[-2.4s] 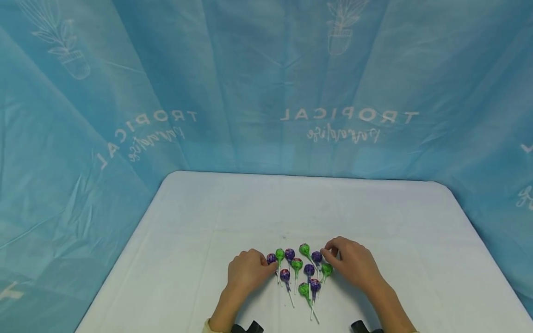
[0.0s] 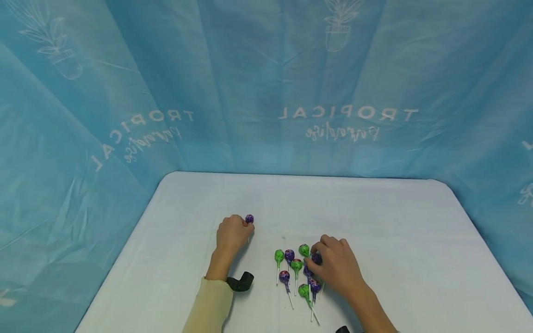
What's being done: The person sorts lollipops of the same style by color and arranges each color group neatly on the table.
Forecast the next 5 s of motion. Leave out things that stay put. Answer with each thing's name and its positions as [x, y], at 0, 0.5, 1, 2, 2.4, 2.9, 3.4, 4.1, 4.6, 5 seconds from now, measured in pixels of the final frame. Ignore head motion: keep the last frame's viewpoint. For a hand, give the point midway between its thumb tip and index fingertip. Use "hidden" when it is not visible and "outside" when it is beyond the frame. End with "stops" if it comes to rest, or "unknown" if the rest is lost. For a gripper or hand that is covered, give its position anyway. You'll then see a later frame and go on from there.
green lollipop: [304, 251] [304, 251] [304, 251] [304, 248] [303, 244] [308, 238] [318, 234] [329, 227] [335, 221] [339, 215]
left hand: [247, 230] [246, 225] [246, 223] [247, 224] [246, 225] [247, 228] [250, 233] [273, 257] [286, 261] [290, 265]
right hand: [311, 260] [310, 258] [311, 259] [311, 258] [310, 253] [315, 248] [326, 243] [336, 236] [342, 230] [345, 224]

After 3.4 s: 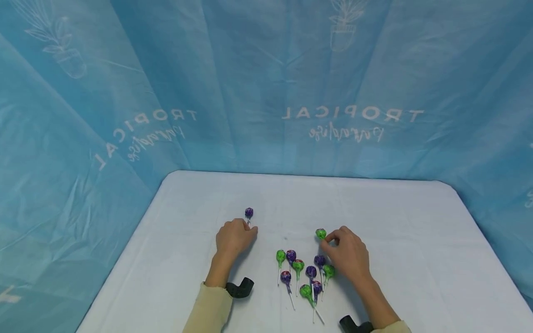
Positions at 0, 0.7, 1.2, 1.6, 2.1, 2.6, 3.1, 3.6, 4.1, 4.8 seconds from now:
green lollipop: [321, 235] [332, 228] [337, 223] [342, 217] [347, 214] stops
left hand: [252, 233] [275, 257] [288, 261] [292, 266] [290, 264] [292, 264] [294, 268] [288, 271] [288, 271] [294, 269]
right hand: [328, 244] [338, 237] [344, 232] [348, 226] [353, 221] stops

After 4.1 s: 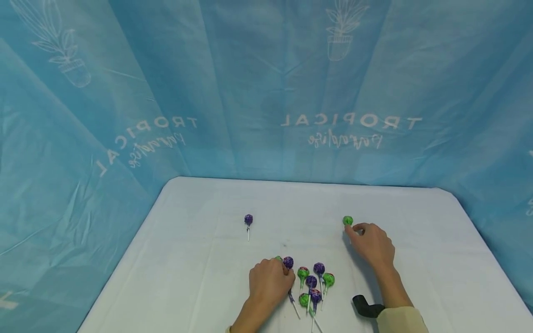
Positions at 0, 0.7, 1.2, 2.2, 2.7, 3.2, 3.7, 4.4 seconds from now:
purple lollipop: [288, 264] [292, 264] [286, 260] [255, 236] [244, 231] [237, 227] [237, 222] [239, 219]
left hand: [286, 278] [293, 276] [288, 271] [257, 247] [245, 241] [239, 237] [239, 233] [239, 229]
right hand: [353, 230] [352, 231] [354, 231] [347, 235] [338, 241] [335, 240] [319, 245] [296, 264]

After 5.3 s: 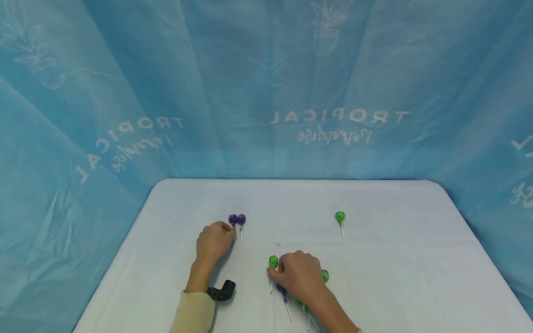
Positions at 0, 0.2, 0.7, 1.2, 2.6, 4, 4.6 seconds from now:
green lollipop: [273, 262] [273, 262] [274, 262] [275, 260] [280, 247] [301, 240] [315, 235]
left hand: [232, 232] [231, 233] [231, 234] [234, 239] [252, 256] [281, 288] [285, 292]
right hand: [277, 275] [276, 275] [279, 273] [281, 271] [288, 256] [308, 249] [321, 245]

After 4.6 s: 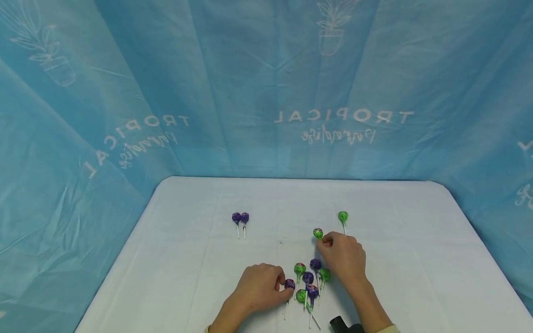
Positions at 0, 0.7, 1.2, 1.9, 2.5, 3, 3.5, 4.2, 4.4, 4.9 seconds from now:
green lollipop: [318, 234] [331, 227] [341, 222] [353, 221] [356, 222] [354, 219] stops
purple lollipop: [290, 285] [288, 285] [285, 283] [284, 283] [283, 283] [282, 282] [281, 281] [279, 273] [274, 268] [273, 267]
left hand: [288, 290] [286, 294] [283, 294] [283, 295] [281, 293] [282, 295] [280, 294] [278, 284] [274, 279] [273, 278]
right hand: [324, 243] [336, 237] [346, 231] [356, 230] [361, 230] [359, 230] stops

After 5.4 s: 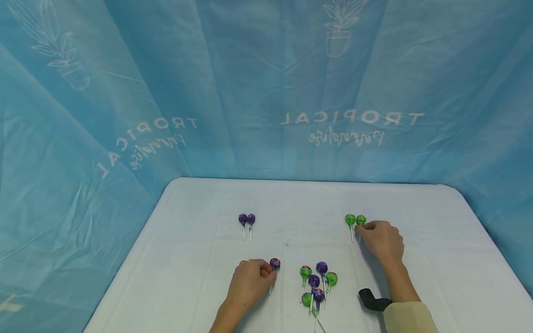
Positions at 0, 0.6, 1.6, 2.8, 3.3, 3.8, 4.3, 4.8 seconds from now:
purple lollipop: [275, 265] [261, 240] [245, 229] [231, 222] [232, 220] stops
left hand: [274, 274] [262, 250] [247, 238] [232, 229] stops
right hand: [363, 231] [366, 234] [359, 241] [346, 280] [341, 290] [337, 293] stops

